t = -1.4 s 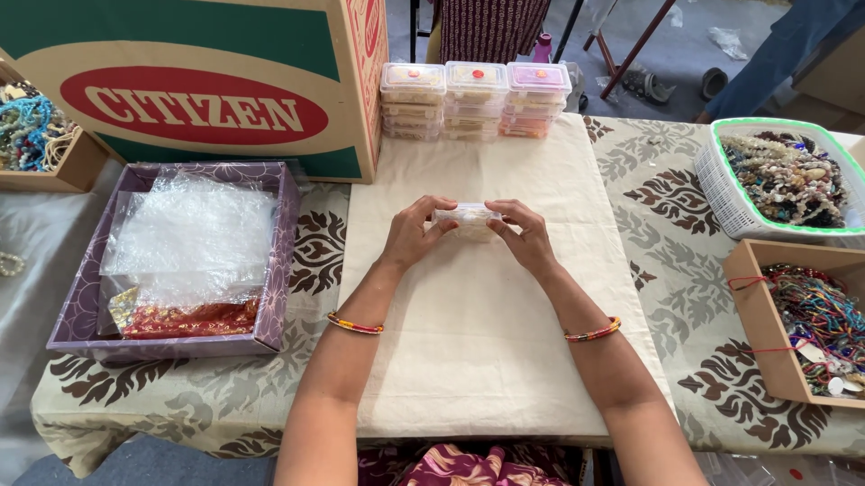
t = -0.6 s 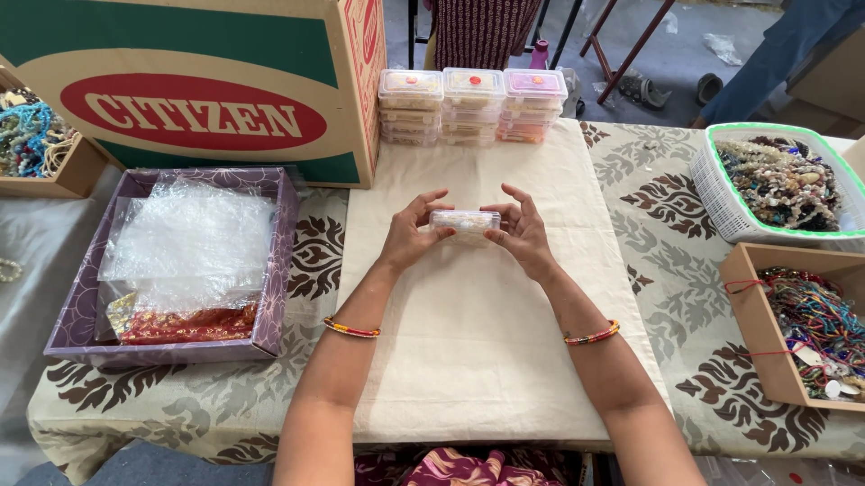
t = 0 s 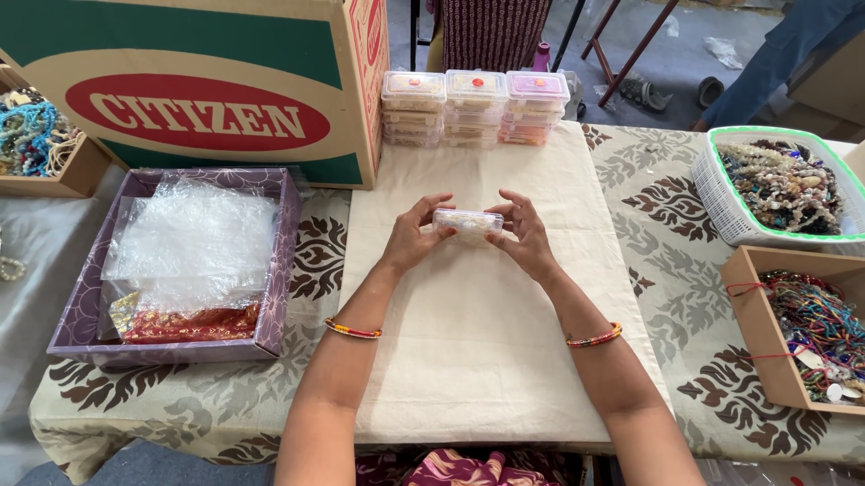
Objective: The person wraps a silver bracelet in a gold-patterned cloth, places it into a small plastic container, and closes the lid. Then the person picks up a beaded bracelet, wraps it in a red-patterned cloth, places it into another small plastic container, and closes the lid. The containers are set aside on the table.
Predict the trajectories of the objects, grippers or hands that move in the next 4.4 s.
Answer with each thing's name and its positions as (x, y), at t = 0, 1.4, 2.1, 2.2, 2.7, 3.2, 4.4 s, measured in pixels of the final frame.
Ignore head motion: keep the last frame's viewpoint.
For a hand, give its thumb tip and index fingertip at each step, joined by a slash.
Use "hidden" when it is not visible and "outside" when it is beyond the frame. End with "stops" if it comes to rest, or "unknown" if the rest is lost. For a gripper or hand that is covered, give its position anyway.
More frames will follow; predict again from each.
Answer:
small clear plastic container: (468, 224) (466, 224) (485, 134) (521, 126) (589, 143) (580, 124) (595, 133)
left hand: (457, 230)/(451, 195) (457, 228)/(456, 206) (456, 210)/(438, 184) (460, 214)/(447, 191) (461, 221)/(454, 210) (462, 227)/(456, 217) (319, 250)/(306, 246)
right hand: (486, 236)/(500, 191) (489, 230)/(485, 213) (515, 155)/(516, 125) (546, 134)/(545, 119) (589, 164)/(596, 145) (573, 143)/(577, 130) (468, 233)/(475, 223)

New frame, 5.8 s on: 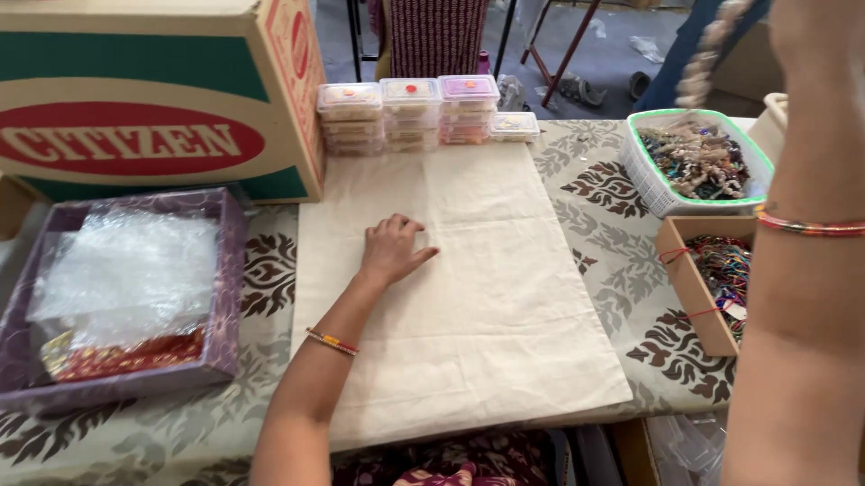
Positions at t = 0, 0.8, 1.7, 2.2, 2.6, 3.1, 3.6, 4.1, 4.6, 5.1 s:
brown and white beaded strand: hidden (438, 224) (432, 229) (408, 225) (426, 236) (403, 234) (421, 236) (408, 234) (405, 223) (401, 230)
left hand: (437, 250)/(422, 224) (430, 225)/(427, 222) (420, 224)/(423, 229) (389, 204)/(396, 193) (412, 221)/(423, 232) (400, 221)/(396, 219) (397, 218)/(418, 217) (412, 234)/(400, 220) (396, 216)/(406, 201) (411, 233)/(401, 222)

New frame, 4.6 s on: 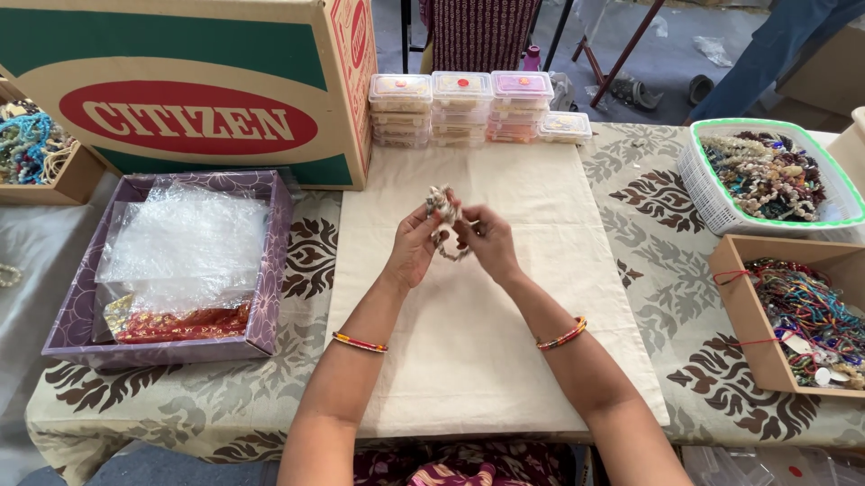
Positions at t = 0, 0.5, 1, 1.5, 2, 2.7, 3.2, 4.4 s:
brown and white beaded strand: (445, 219) (439, 226) (455, 222) (450, 217) (457, 247) (447, 228) (465, 239) (449, 232)
left hand: (437, 211)/(448, 197) (450, 229)/(439, 217) (452, 229)/(463, 223) (446, 226)/(453, 196) (453, 237)/(464, 228) (445, 233)/(444, 215) (456, 222)/(473, 221) (451, 239)/(459, 233)
right hand: (457, 225)/(456, 213) (467, 222)/(464, 214) (464, 232)/(463, 207) (456, 239)/(460, 221) (469, 214)/(478, 209) (455, 237)/(454, 226) (480, 205)/(483, 212) (459, 232)/(463, 217)

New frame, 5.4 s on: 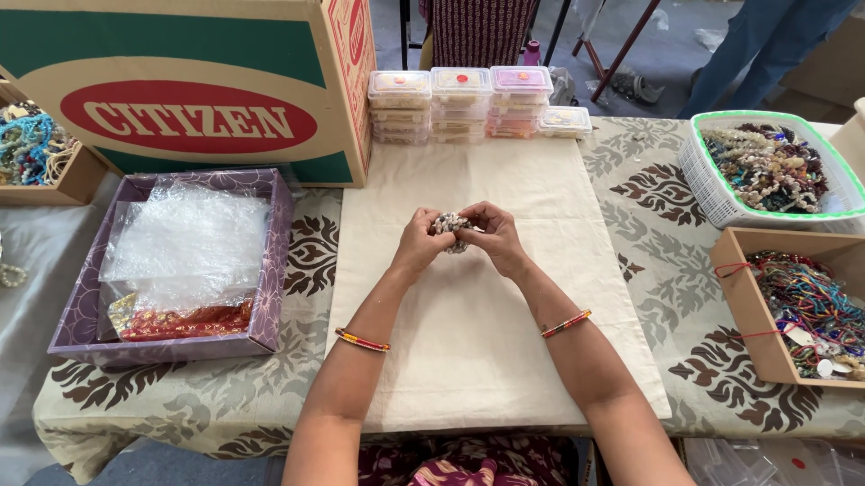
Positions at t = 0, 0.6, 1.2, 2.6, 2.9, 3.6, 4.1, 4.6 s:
brown and white beaded strand: (451, 229) (455, 228) (458, 222) (503, 197) (502, 198) (476, 211) (473, 221) (481, 218)
clear plastic bag: hidden hidden hidden (455, 220) (469, 209) (452, 205) (446, 202) (421, 189)
left hand: (452, 233)/(452, 221) (448, 218)/(449, 209) (453, 231)/(434, 202) (433, 232)/(445, 230) (473, 253)/(463, 227) (440, 234)/(451, 216) (446, 216)/(445, 212) (456, 223)/(460, 209)
right hand: (460, 230)/(462, 216) (463, 221)/(452, 203) (467, 218)/(459, 202) (507, 193)/(513, 176) (507, 194)/(512, 177) (480, 213)/(481, 191) (472, 217)/(475, 200) (483, 208)/(482, 199)

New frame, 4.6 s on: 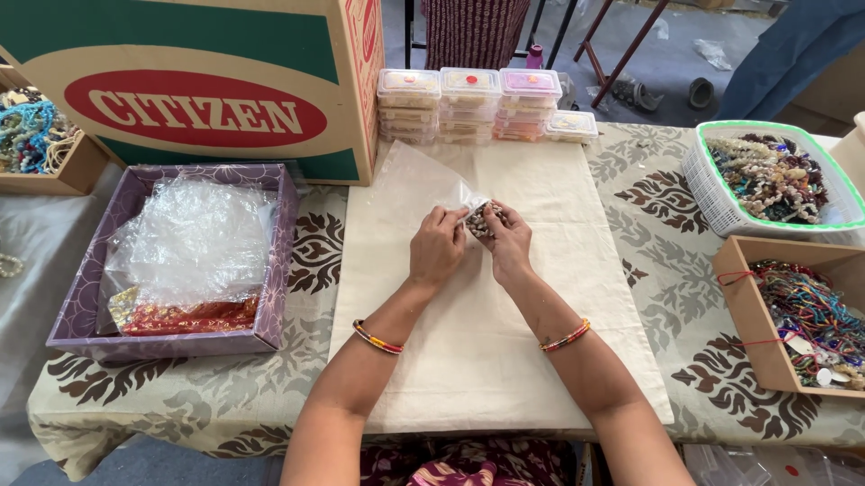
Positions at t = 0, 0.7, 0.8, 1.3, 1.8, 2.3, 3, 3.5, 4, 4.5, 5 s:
brown and white beaded strand: (485, 220) (474, 218) (468, 218) (458, 218) (469, 214) (480, 210) (460, 229) (483, 243) (453, 214) (456, 227) (467, 234)
clear plastic bag: (426, 189) (419, 207) (415, 207) (416, 207) (409, 207) (463, 204) (475, 214) (483, 220) (487, 196) (482, 210) (497, 209)
left hand: (461, 225)/(466, 210) (458, 234)/(466, 204) (457, 235)/(464, 205) (443, 233)/(454, 208) (446, 227)/(455, 202) (447, 218)/(423, 197) (444, 208)/(444, 209) (435, 219)/(443, 191) (447, 208)/(454, 200) (438, 203)/(450, 198) (455, 221)/(463, 207)
right hand: (488, 210)/(487, 201) (485, 212)/(487, 198) (474, 221)/(479, 202) (453, 264)/(445, 236) (457, 250)/(453, 227) (502, 197)/(502, 193) (517, 198)/(519, 193) (511, 180)/(511, 178) (548, 170)/(549, 172) (522, 206)/(523, 196) (532, 193)/(532, 186)

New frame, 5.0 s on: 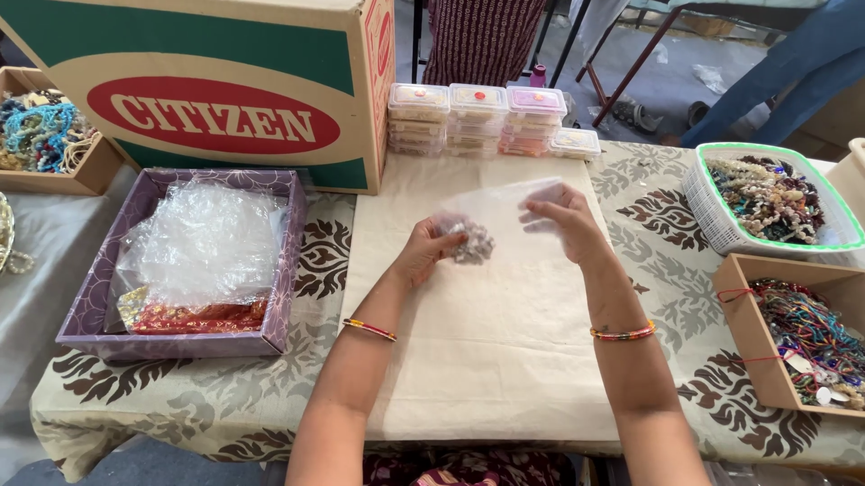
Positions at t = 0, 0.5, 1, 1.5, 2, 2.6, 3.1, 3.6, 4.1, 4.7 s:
brown and white beaded strand: (468, 243) (467, 253) (491, 235) (484, 245) (458, 250) (452, 254) (453, 258) (460, 256) (466, 247) (470, 256)
clear plastic bag: (497, 219) (497, 237) (500, 223) (492, 221) (484, 232) (479, 239) (482, 257) (484, 254) (482, 265) (474, 276)
left hand: (456, 229)/(465, 216) (460, 233)/(460, 229) (471, 248)/(475, 220) (469, 251)/(480, 219) (462, 235)/(466, 229) (452, 236)/(454, 228) (437, 247)/(441, 241) (449, 270)/(447, 247) (450, 254)/(467, 244) (451, 265)/(462, 251)
right hand: (531, 203)/(531, 197) (525, 231)/(528, 227) (522, 214)/(521, 206) (515, 201)/(516, 194) (529, 221)/(526, 212) (508, 239)/(508, 227) (525, 253)/(513, 248) (514, 263)/(516, 254) (490, 264)/(480, 250) (481, 278)/(468, 268)

